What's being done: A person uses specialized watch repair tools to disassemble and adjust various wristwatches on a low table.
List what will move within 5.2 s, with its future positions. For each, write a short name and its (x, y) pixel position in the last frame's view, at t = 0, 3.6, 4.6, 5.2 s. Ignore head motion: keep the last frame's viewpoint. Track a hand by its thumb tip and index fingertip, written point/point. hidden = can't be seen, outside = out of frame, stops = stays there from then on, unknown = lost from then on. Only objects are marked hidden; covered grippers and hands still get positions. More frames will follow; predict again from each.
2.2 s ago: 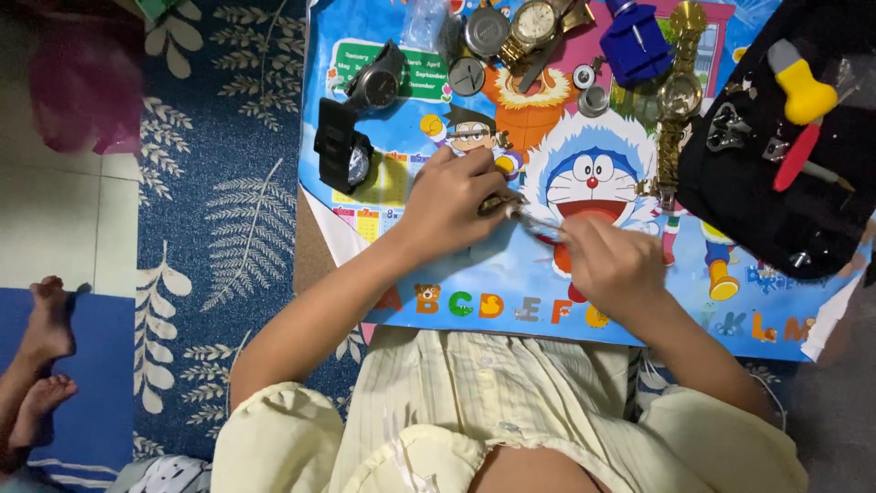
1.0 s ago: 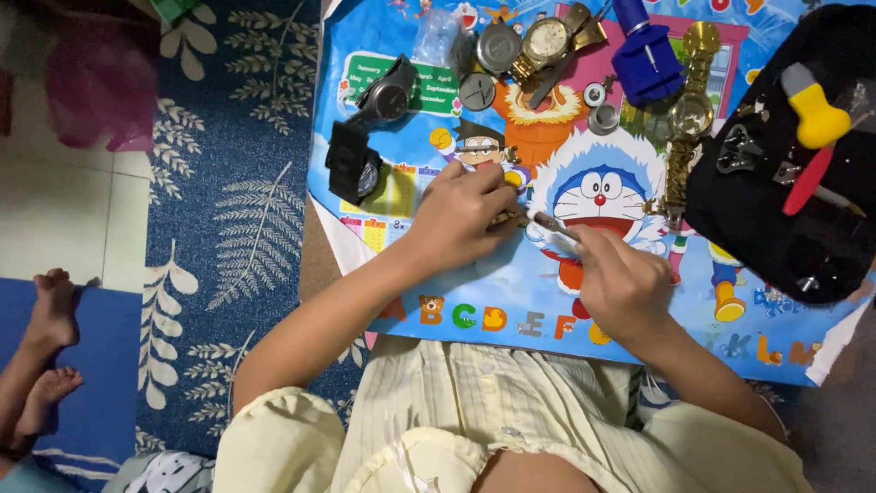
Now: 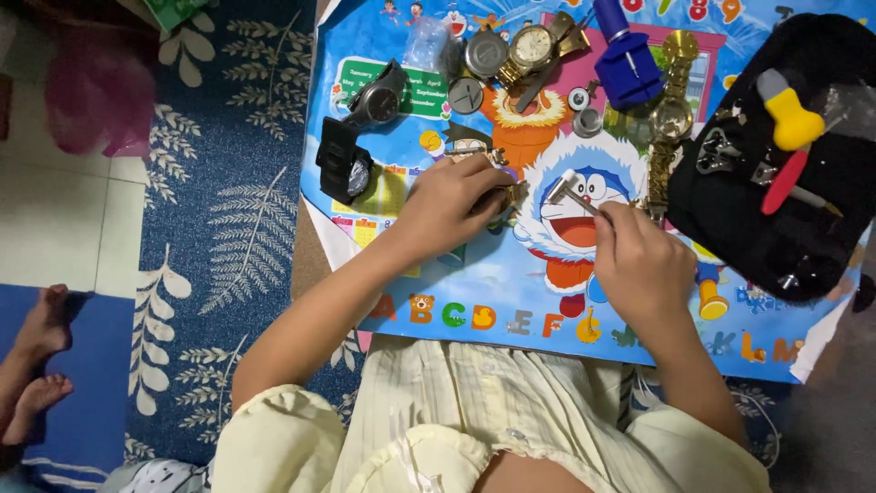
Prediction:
gold watch case with metal band: (504, 199) (473, 200) (420, 131) (442, 151)
left hand: (500, 198)/(508, 187) (481, 221)/(473, 202) (447, 128)/(446, 117) (465, 157)/(469, 147)
right hand: (598, 217)/(606, 210) (527, 179)/(514, 158) (504, 149)/(509, 135) (496, 136)/(498, 124)

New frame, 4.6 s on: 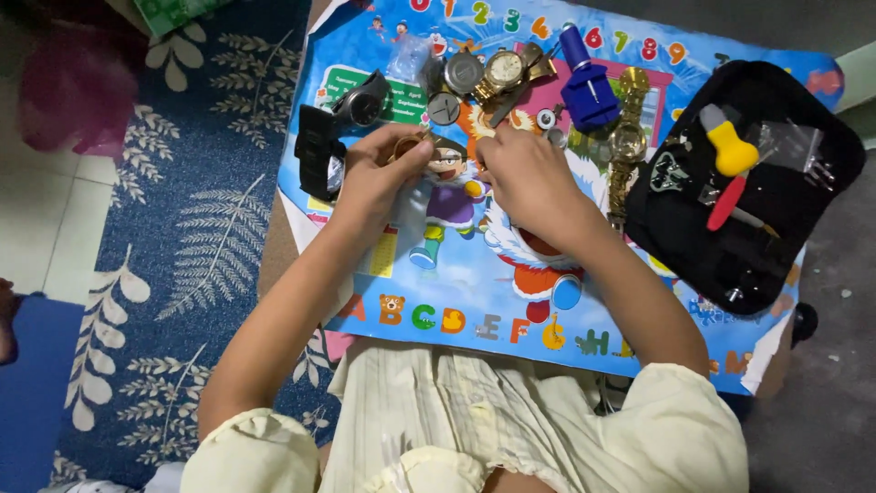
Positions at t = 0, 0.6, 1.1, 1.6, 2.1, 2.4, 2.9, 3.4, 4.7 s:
gold watch case with metal band: (408, 148) (429, 168) (431, 171) (428, 172) (432, 176) (431, 179) (432, 182) (432, 179) (425, 179)
left hand: (434, 147)/(434, 137) (451, 175)/(454, 166) (453, 174)/(457, 165) (451, 174)/(452, 172) (447, 180)/(454, 177) (446, 182)/(452, 180) (449, 183)/(454, 182) (453, 185)/(459, 188) (444, 181)/(449, 181)
right hand: (486, 173)/(491, 160) (480, 156)/(482, 145) (471, 170)/(469, 163) (465, 172)/(464, 161) (478, 188)/(474, 184) (472, 195)/(473, 189) (475, 194)/(478, 191) (473, 194)/(471, 191) (464, 195)/(468, 192)

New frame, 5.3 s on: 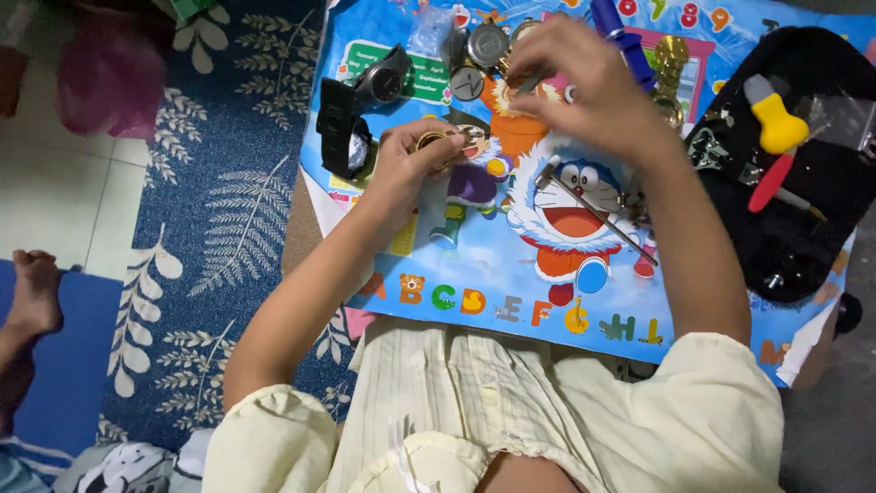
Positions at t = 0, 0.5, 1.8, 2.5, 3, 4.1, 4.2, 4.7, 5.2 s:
gold watch case with metal band: (437, 142) (428, 134) (425, 127) (451, 156) (496, 200) stops
left hand: (459, 141)/(463, 147) (444, 130)/(453, 133) (442, 125)/(453, 125) (474, 163)/(476, 163) (519, 202)/(515, 201) stops
right hand: (506, 111)/(516, 83) (516, 62)/(499, 58) (458, 72)/(467, 71) (520, 82)/(519, 78) (555, 196)/(541, 198) (530, 191)/(520, 192) stops

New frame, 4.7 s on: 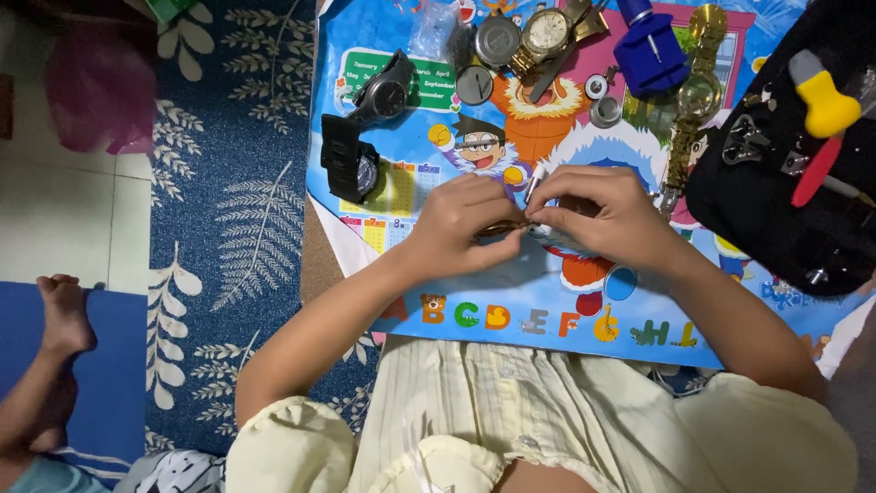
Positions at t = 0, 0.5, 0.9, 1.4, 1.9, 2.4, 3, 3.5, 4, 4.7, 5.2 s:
gold watch case with metal band: (504, 227) (502, 227) (502, 227) (507, 222) (509, 222) (493, 216) (486, 213) (485, 214) (486, 214) (488, 215) (494, 217)
left hand: (529, 228)/(520, 224) (530, 227)/(520, 223) (530, 226)/(519, 223) (533, 217)/(514, 213) (526, 209)/(509, 211) (523, 206)/(510, 211) (513, 216)/(510, 215) (506, 218)/(508, 225) (507, 216)/(511, 222) stops
right hand: (539, 208)/(530, 211) (538, 212)/(529, 213) (538, 211)/(530, 215) (540, 207)/(531, 210) (532, 197)/(529, 203) (525, 204)/(521, 192) (522, 220)/(519, 200) (521, 224)/(517, 206) stops

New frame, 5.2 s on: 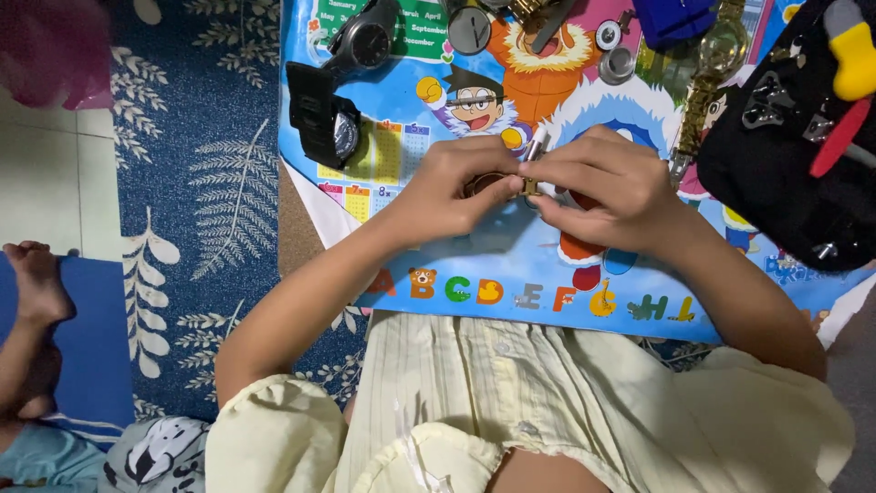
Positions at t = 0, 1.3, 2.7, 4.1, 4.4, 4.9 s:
gold watch case with metal band: (498, 183) (496, 183) (487, 177) (478, 160) (473, 143) (460, 126)
left hand: (517, 178)/(529, 182) (520, 196)/(523, 181) (518, 184)/(521, 171) (502, 159)/(507, 153) (498, 142)/(506, 131) (482, 126)/(491, 111)
right hand: (534, 187)/(523, 172) (530, 193)/(527, 178) (581, 127)/(580, 126) (494, 201)/(491, 204) (489, 204)/(486, 202) (510, 228)/(492, 223)

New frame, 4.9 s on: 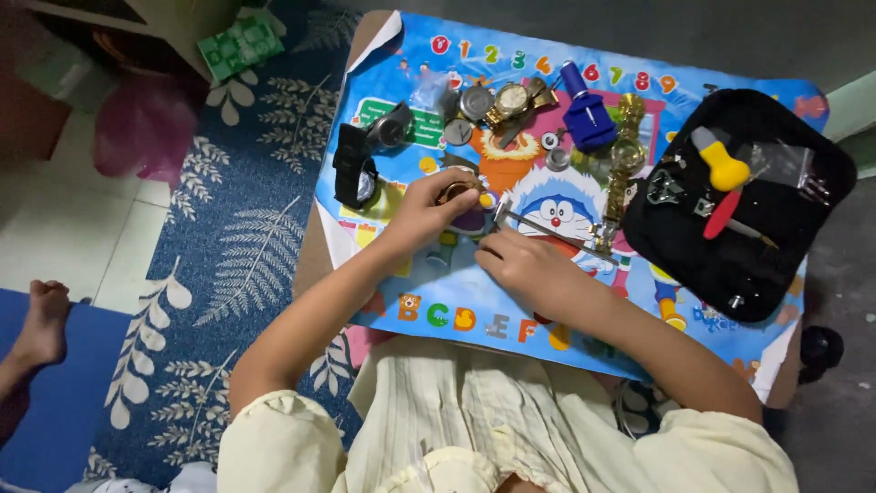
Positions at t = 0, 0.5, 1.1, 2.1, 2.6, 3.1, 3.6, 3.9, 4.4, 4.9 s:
gold watch case with metal band: (460, 193) (461, 207) (470, 224) (479, 234) (478, 231) (477, 230) (475, 229) (474, 228) (470, 221) (469, 221)
left hand: (475, 193)/(482, 186) (477, 208)/(483, 205) (486, 225)/(483, 225) (493, 235)/(491, 234) (490, 232)/(490, 236) (493, 231)/(489, 237) (492, 231)/(490, 235) (490, 227)/(490, 232) (487, 220)/(488, 225) (488, 218)/(487, 229)
right hand: (495, 261)/(481, 257) (484, 261)/(481, 257) (505, 219)/(505, 211) (503, 224)/(498, 223) (503, 221)/(499, 222) (501, 223)/(500, 222) (499, 221)/(499, 222) (500, 218)/(498, 217) (535, 195)/(539, 191) (518, 193)/(530, 194)

